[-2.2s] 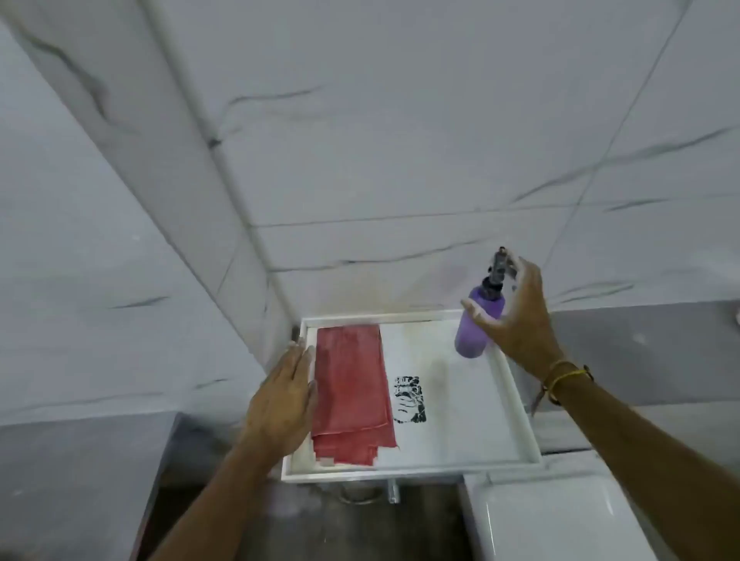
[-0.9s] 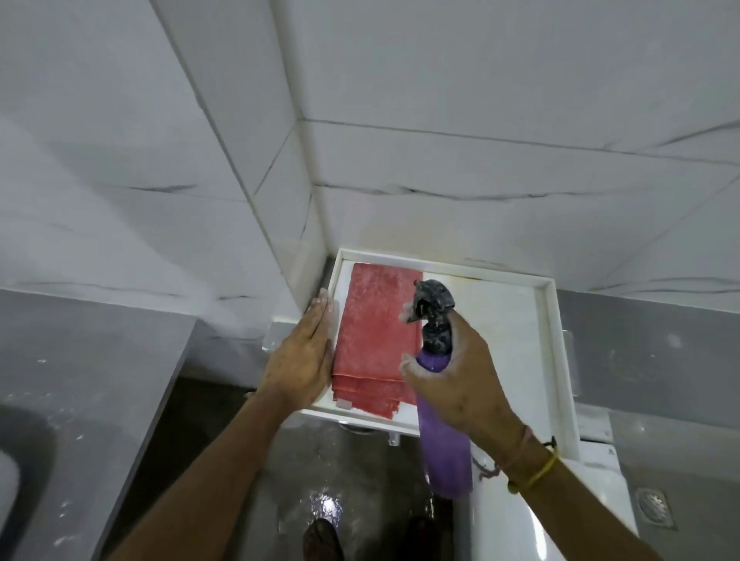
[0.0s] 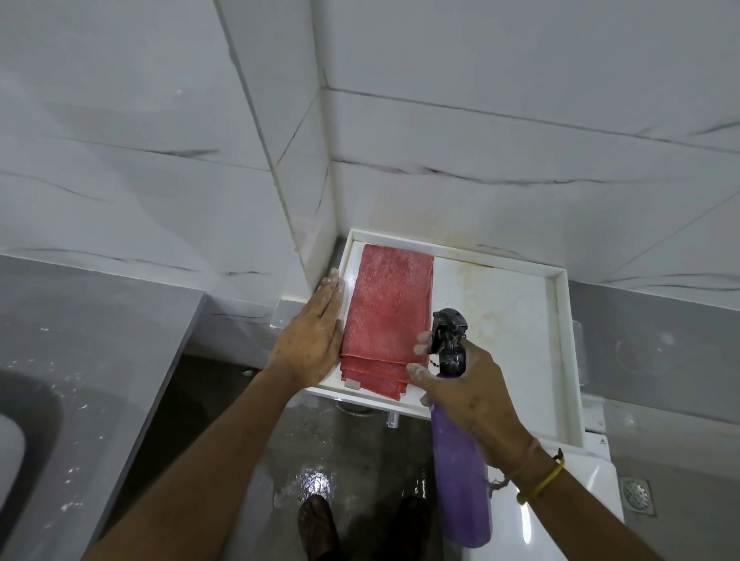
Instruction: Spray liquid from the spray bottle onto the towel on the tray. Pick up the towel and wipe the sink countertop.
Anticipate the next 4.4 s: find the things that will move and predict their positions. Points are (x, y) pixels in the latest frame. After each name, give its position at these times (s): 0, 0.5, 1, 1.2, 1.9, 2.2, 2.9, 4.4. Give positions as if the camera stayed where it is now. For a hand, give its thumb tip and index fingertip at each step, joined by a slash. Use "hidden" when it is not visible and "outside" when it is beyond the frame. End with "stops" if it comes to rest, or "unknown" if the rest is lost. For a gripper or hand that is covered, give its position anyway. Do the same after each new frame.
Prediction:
purple spray bottle: (457, 434) (465, 445) (459, 445) (458, 450) (459, 454) (462, 452) (529, 353) (577, 262)
red folded towel: (387, 318) (387, 318) (387, 318) (387, 318) (387, 318) (387, 318) (387, 318) (402, 315)
left hand: (343, 318)/(338, 278) (343, 318)/(338, 277) (343, 318)/(338, 276) (344, 318)/(338, 277) (343, 319)/(338, 276) (343, 319)/(337, 277) (366, 289)/(363, 263) (408, 255)/(400, 251)
right hand: (408, 366)/(416, 349) (414, 367)/(431, 378) (405, 369)/(427, 382) (399, 372)/(419, 384) (399, 367)/(418, 385) (403, 367)/(418, 383) (490, 279)/(532, 229) (551, 263)/(611, 244)

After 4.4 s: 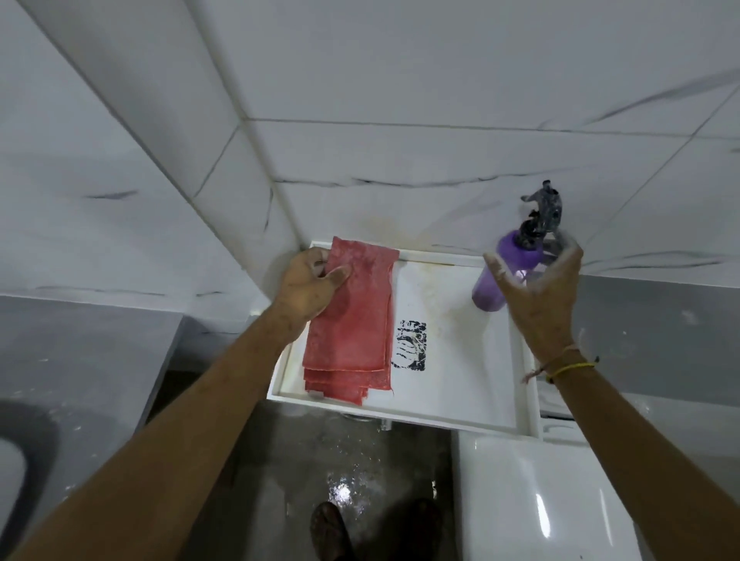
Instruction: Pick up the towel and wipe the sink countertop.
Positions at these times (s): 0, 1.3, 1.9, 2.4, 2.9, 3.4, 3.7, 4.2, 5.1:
red folded towel: (353, 320) (41, 378) (36, 357) (86, 379) (111, 401) (120, 424) (121, 396) (71, 477) outside
left hand: (352, 263)/(348, 259) outside outside outside outside outside outside (90, 462)/(76, 456) outside
right hand: (485, 258)/(549, 233) outside/(11, 312) outside (34, 424)/(1, 407) (57, 455)/(22, 418) (81, 474)/(53, 441) (87, 442)/(68, 407) (24, 379)/(43, 349) outside

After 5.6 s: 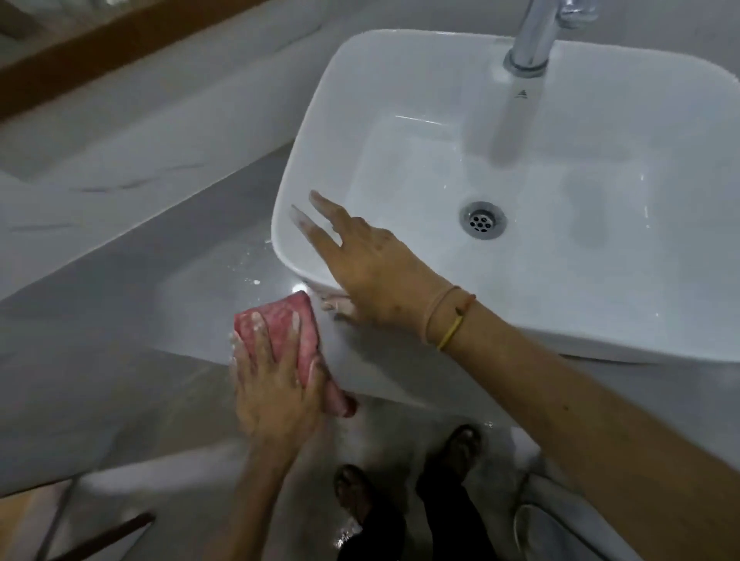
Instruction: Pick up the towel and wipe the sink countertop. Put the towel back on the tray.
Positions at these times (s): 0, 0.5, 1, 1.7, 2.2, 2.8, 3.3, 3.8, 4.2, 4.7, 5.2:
red folded towel: (289, 353) (228, 335) (221, 290) (272, 290) (258, 284) (260, 343) (257, 309) (259, 310) (249, 309) (341, 444) outside
left hand: (316, 359)/(293, 315) (247, 332)/(229, 302) (239, 249)/(228, 223) (303, 262)/(299, 227) (277, 246)/(277, 214) (282, 317)/(281, 283) (280, 276)/(265, 246) (254, 256)/(237, 269) (246, 268)/(250, 263) (336, 400)/(343, 381) outside
right hand: (328, 305)/(296, 208) (294, 296)/(294, 220) (316, 303)/(326, 264) (307, 293)/(327, 260) (309, 295)/(331, 261) (307, 293)/(330, 259) (300, 287)/(319, 246) (247, 314)/(298, 288) (251, 322)/(287, 322) (347, 469)/(363, 460) outside

